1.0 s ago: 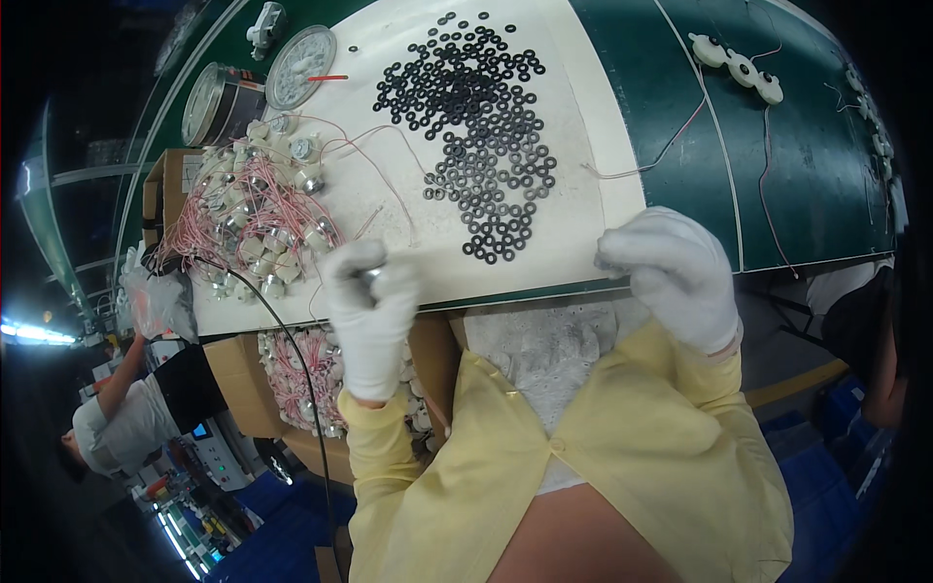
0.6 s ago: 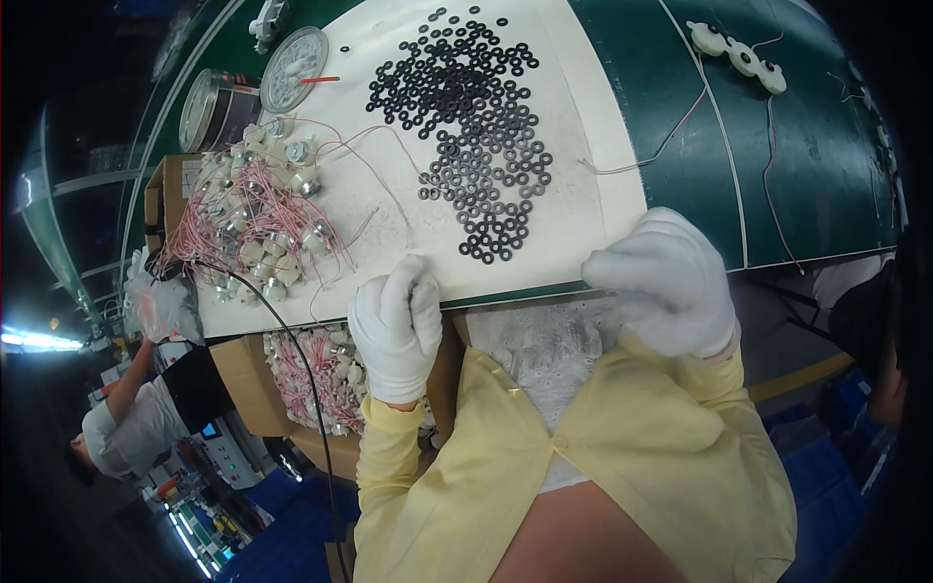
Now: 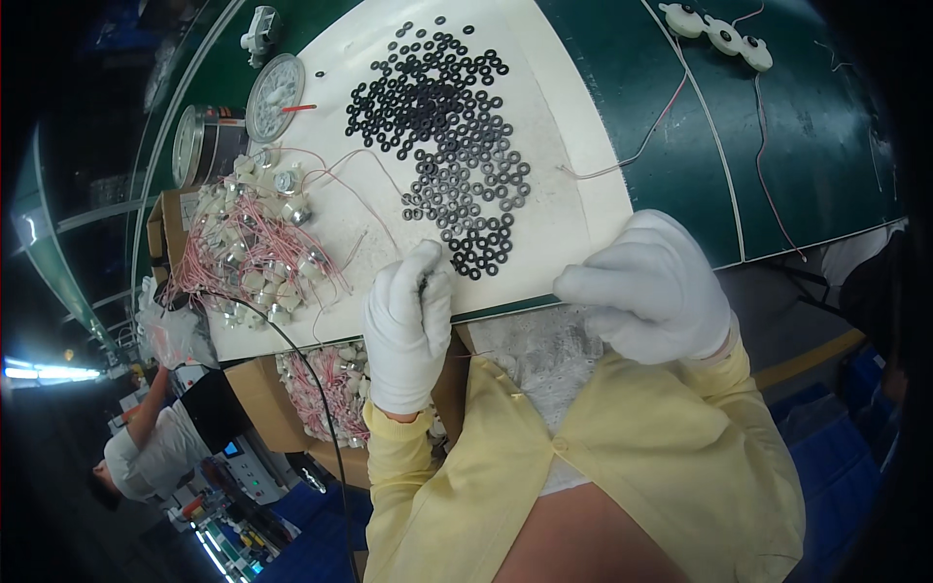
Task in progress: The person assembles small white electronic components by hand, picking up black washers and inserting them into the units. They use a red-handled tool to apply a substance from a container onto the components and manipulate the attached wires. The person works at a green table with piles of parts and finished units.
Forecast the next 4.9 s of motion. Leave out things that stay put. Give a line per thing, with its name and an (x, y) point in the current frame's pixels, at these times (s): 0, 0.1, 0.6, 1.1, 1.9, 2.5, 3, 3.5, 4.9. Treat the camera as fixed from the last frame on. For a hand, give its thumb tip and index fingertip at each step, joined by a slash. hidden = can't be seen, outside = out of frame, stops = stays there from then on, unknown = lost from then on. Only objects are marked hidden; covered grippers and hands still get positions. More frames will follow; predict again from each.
white round component with pink wires: (430, 275) (429, 276) (427, 301) (393, 316) (745, 89) (746, 71) stops
white round component with pink wires: hidden hidden hidden hidden hidden hidden (316, 200) (330, 194) (399, 255)
black washer: hidden hidden hidden (397, 306) (751, 79) (756, 67) stops
left hand: (440, 277)/(430, 249) (439, 279)/(430, 249) (419, 307)/(414, 282) (362, 309)/(383, 284) (307, 188)/(301, 188) (292, 198)/(275, 202) (314, 202)/(293, 204) (332, 195)/(304, 189) (401, 278)/(396, 254)
right hand: (597, 325)/(570, 284) (594, 329)/(570, 286) (589, 328)/(567, 290) (534, 324)/(516, 277) (733, 111)/(740, 68) (776, 155)/(773, 115) (552, 262)/(549, 233) (508, 295)/(524, 285) (562, 275)/(552, 250)

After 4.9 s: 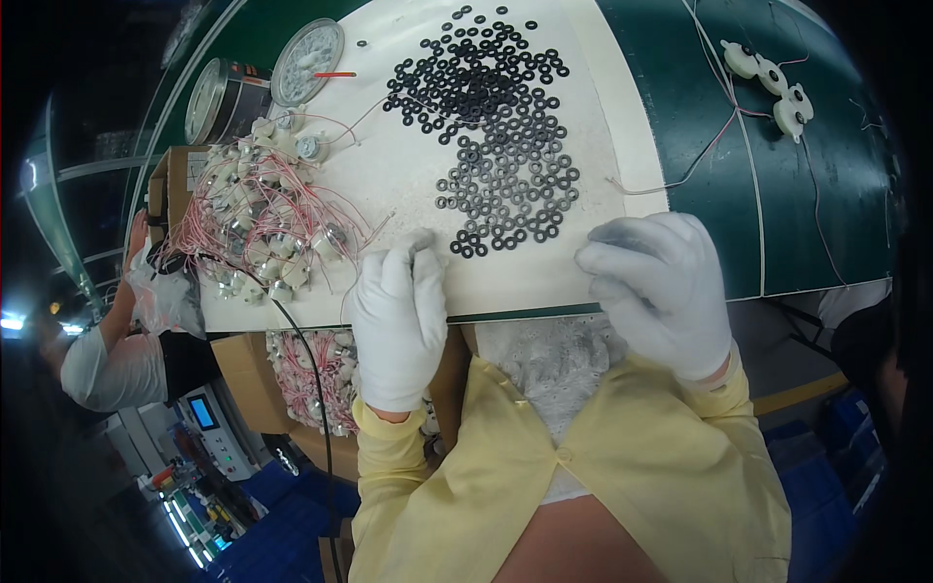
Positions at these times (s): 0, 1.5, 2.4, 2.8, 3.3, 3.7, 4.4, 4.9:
white round component with pink wires: (423, 243) (415, 292) (439, 291) (436, 274) (614, 265) (786, 172) (811, 149) (811, 149)
white round component with pink wires: hidden hidden hidden hidden hidden hidden (342, 230) (441, 301)
black washer: hidden (437, 256) hidden hidden (624, 253) (790, 164) (815, 140) (815, 140)
left hand: (422, 268)/(418, 242) (415, 301)/(403, 274) (428, 292)/(422, 278) (432, 281)/(422, 261) (375, 193)/(353, 147) (310, 120)/(287, 139) (345, 226)/(329, 205) (444, 283)/(439, 267)
right hand: (595, 287)/(593, 261) (578, 313)/(585, 285) (577, 316)/(587, 282) (577, 310)/(582, 274) (593, 281)/(604, 212) (771, 191)/(798, 151) (805, 218)/(811, 179) (613, 283)/(608, 264)

